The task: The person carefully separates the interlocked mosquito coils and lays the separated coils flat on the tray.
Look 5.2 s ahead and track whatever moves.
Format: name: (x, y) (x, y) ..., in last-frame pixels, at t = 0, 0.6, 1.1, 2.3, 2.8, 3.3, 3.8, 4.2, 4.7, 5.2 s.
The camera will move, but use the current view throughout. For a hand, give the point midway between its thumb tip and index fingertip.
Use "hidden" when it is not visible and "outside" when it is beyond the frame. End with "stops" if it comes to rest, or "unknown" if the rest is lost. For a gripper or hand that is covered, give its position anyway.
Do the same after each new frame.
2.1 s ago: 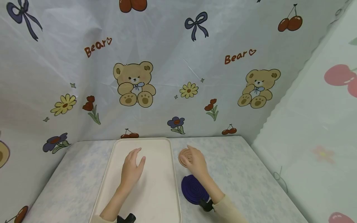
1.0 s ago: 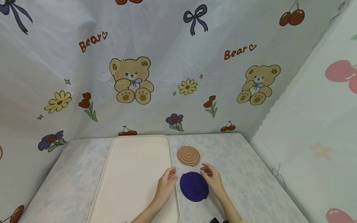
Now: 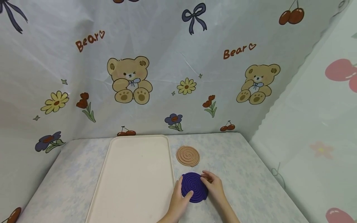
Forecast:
purple mosquito coil: (195, 187) (194, 184) (194, 184) (170, 161) (156, 153) (147, 150) stops
purple mosquito coil: (195, 187) (194, 184) (194, 184) (170, 161) (156, 153) (147, 150) stops
left hand: (189, 185) (188, 182) (186, 182) (157, 158) (142, 151) (132, 148) stops
right hand: (204, 176) (204, 175) (205, 175) (185, 154) (172, 146) (164, 143) stops

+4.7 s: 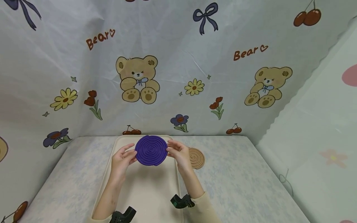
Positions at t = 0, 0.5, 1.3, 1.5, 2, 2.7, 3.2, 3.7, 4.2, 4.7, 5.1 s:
purple mosquito coil: (151, 151) (151, 150) (151, 150) (150, 150) (150, 151) (150, 150) (151, 150) (148, 149) (142, 148) (136, 147) (130, 147)
purple mosquito coil: (151, 151) (151, 150) (151, 150) (150, 151) (150, 151) (151, 151) (152, 150) (153, 150) (156, 148) stops
left hand: (137, 148) (137, 148) (135, 148) (135, 148) (134, 150) (134, 150) (134, 151) (130, 151) (128, 150) (122, 150) (118, 153)

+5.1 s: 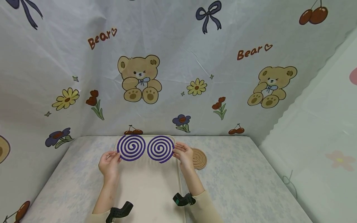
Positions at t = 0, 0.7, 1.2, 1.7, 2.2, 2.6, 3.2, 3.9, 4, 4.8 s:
purple mosquito coil: (132, 147) (131, 155) stops
purple mosquito coil: (161, 149) (161, 150) (161, 151) (162, 152) (161, 153) (160, 156) stops
left hand: (120, 153) (122, 159) (120, 160) (117, 157) (121, 154) (121, 154) (122, 153) (127, 153) (128, 152) (159, 161)
right hand: (177, 147) (177, 148) (176, 149) (176, 151) (175, 153) (173, 156) (174, 154) (178, 151) (179, 150) (195, 143)

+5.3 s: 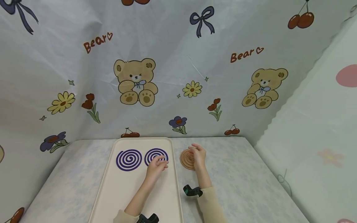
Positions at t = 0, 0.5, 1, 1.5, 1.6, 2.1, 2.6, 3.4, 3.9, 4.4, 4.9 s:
tan mosquito coil: (190, 159) (190, 159) (192, 160) (193, 159) (193, 159) (193, 159) (182, 153) (159, 153) (154, 154) stops
tan mosquito coil: (190, 159) (190, 159) (192, 160) (193, 159) (193, 159) (193, 159) (182, 153) (159, 153) (154, 154) stops
left hand: (168, 160) (181, 157) (187, 158) (188, 158) (189, 158) (186, 158) (171, 152) (145, 152) (138, 150) stops
right hand: (193, 146) (201, 149) (205, 154) (204, 155) (205, 155) (208, 153) (198, 149) (177, 148) stops

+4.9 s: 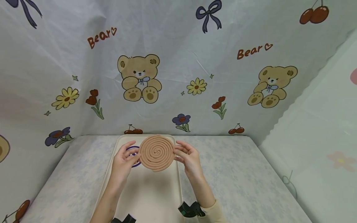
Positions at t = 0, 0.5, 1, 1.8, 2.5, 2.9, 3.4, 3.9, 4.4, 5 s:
tan mosquito coil: (157, 153) (155, 151) (157, 151) (159, 151) (158, 150) (159, 150) (159, 151) (156, 151) (154, 153) (142, 155)
left hand: (139, 148) (137, 146) (140, 146) (139, 149) (138, 148) (141, 150) (140, 150) (137, 150) (136, 150) (128, 147)

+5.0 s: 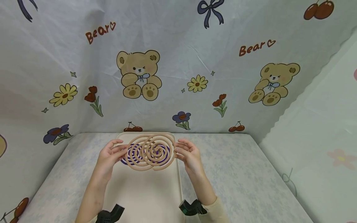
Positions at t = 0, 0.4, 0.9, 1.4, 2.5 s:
tan mosquito coil: (142, 153) (138, 157) (132, 166) (128, 182) (127, 189)
tan mosquito coil: (159, 152) (158, 154) (159, 160) (160, 167) (159, 180)
left hand: (127, 145) (126, 148) (122, 156) (120, 170) (119, 181)
right hand: (179, 145) (176, 148) (174, 153) (177, 160) (174, 172)

